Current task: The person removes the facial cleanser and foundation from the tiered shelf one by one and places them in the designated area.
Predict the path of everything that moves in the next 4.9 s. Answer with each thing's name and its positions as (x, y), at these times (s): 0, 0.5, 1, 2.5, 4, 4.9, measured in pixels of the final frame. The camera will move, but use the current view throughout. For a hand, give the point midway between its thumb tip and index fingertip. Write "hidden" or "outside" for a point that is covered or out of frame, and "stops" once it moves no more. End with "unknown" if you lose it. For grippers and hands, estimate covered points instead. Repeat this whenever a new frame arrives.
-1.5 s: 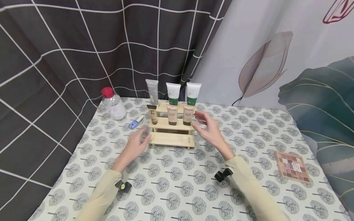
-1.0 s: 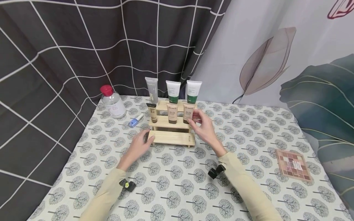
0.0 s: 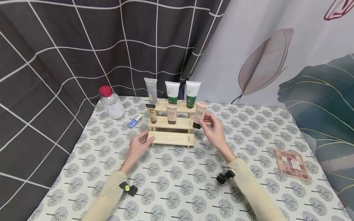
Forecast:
beige BB cream tube: (200, 115) (206, 119) (208, 126) (204, 141) stops
right hand: (203, 119) (209, 124) (211, 128) (208, 143) (190, 121) (175, 119)

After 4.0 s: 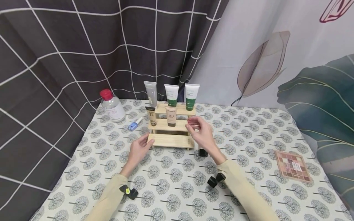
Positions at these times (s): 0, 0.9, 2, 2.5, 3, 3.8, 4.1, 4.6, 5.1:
beige BB cream tube: (171, 117) (172, 117) (187, 117) (200, 119) (210, 125) (219, 140) (220, 143) (218, 144) (220, 146)
right hand: (189, 123) (174, 121) (190, 122) (203, 125) (213, 131) (224, 148) (224, 149) (223, 150) (226, 150)

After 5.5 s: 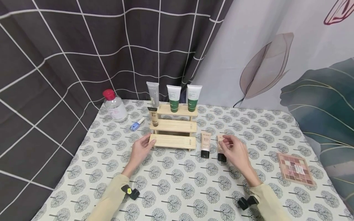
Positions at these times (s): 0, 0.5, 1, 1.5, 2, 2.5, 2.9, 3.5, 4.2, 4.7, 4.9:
gold and black foundation tube: (154, 117) (154, 117) (154, 117) (154, 117) (154, 117) (155, 118) (160, 118) (172, 118) (185, 121) (197, 124) (202, 126)
right hand: (224, 140) (202, 130) (181, 122) (166, 120) (156, 120) (156, 120) (161, 120) (172, 122) (186, 125) (198, 128) (203, 130)

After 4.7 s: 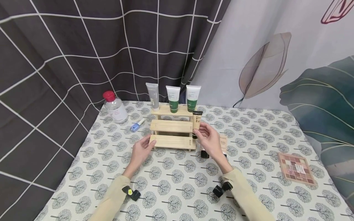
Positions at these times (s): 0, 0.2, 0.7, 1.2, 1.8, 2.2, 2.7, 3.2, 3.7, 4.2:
gold and black foundation tube: (196, 124) (201, 126) (216, 126) (230, 132) (238, 139) (237, 145) stops
right hand: (198, 128) (203, 130) (218, 131) (232, 137) (241, 145) (242, 152) (242, 153) (244, 149) (234, 133) (218, 117)

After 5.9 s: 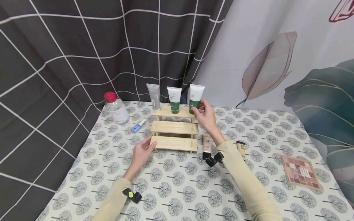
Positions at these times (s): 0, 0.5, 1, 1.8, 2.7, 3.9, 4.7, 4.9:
white and green cleanser tube: (195, 98) (204, 96) (208, 102) (209, 117) (208, 122) hidden (207, 123) (207, 123)
right hand: (197, 105) (205, 104) (211, 109) (212, 121) (212, 124) (201, 105) (180, 105) (177, 106)

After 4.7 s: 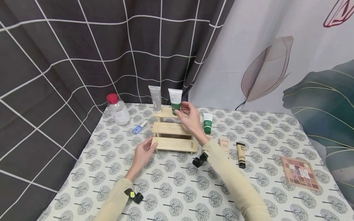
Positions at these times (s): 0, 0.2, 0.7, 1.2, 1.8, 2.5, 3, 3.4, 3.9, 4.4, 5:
white and green cleanser tube: (176, 101) (175, 101) (177, 102) (185, 101) (195, 100) (208, 102) (215, 107) (221, 111) (223, 117) (223, 120) (222, 123)
right hand: (180, 107) (178, 107) (179, 108) (186, 108) (196, 108) (209, 109) (216, 113) (222, 117) (225, 123) (225, 126) (224, 127)

